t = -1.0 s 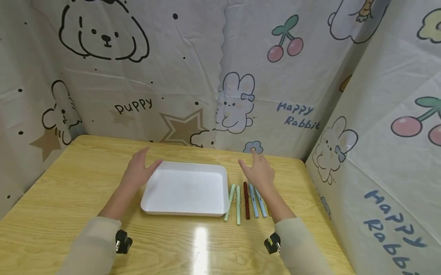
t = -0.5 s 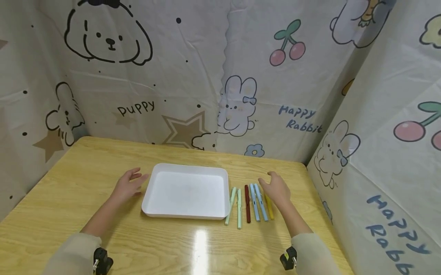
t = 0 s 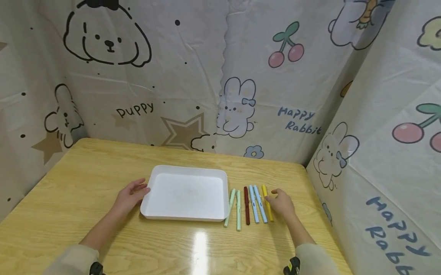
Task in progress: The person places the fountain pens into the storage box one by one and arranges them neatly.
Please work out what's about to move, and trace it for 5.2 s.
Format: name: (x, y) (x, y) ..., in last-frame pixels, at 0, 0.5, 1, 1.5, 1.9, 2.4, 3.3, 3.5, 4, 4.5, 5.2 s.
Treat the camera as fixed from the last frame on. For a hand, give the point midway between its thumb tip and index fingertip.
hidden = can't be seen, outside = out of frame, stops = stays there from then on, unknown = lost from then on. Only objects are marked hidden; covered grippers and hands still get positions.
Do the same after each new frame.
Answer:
yellow fountain pen: (267, 203) (267, 202) (267, 199) (268, 197) (268, 194) (261, 192) (256, 192) (254, 193) (248, 193) (243, 193) (235, 196)
right hand: (268, 193) (267, 196) (267, 197) (270, 195) (267, 192) (261, 190) (255, 190) (253, 191) (247, 191) (243, 191) (235, 193)

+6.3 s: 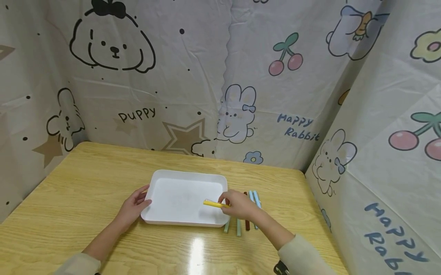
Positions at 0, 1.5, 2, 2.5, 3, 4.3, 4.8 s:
yellow fountain pen: (223, 205) (205, 212) (200, 213) (195, 214) (191, 216) stops
left hand: (151, 191) (152, 190) (153, 182) (157, 177) stops
right hand: (220, 204) (202, 210) (199, 210) (194, 212) (190, 214) (191, 211) (199, 201)

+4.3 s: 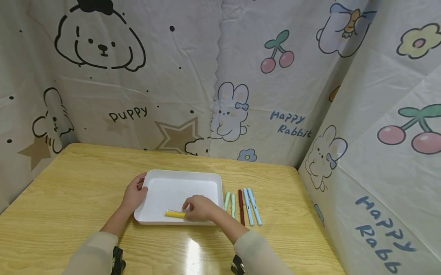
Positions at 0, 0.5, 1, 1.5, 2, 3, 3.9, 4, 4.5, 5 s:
light blue fountain pen: (254, 206) (254, 206) (254, 206) (254, 206) (254, 206) (255, 205) (260, 200) (260, 201) (260, 198) (256, 196)
right hand: (185, 211) (194, 200) (210, 190) (231, 185) (247, 187) (252, 196) (256, 198) (256, 197) (254, 195) (250, 193)

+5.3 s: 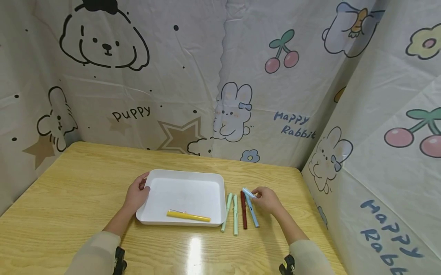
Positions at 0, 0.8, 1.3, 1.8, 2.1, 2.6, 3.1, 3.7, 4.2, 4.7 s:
light blue fountain pen: (257, 199) (250, 197) (246, 196) (243, 194) (239, 195) (233, 193) (225, 193) (209, 194) (200, 197) (193, 200)
right hand: (251, 195) (245, 193) (240, 192) (237, 191) (234, 192) (228, 191) (219, 192) (204, 193) (194, 195) (188, 199)

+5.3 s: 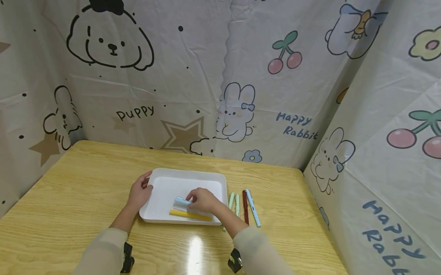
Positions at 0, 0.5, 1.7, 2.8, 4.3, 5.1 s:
right hand: (189, 202) (186, 205) (186, 203) (205, 189) (250, 189) (254, 196)

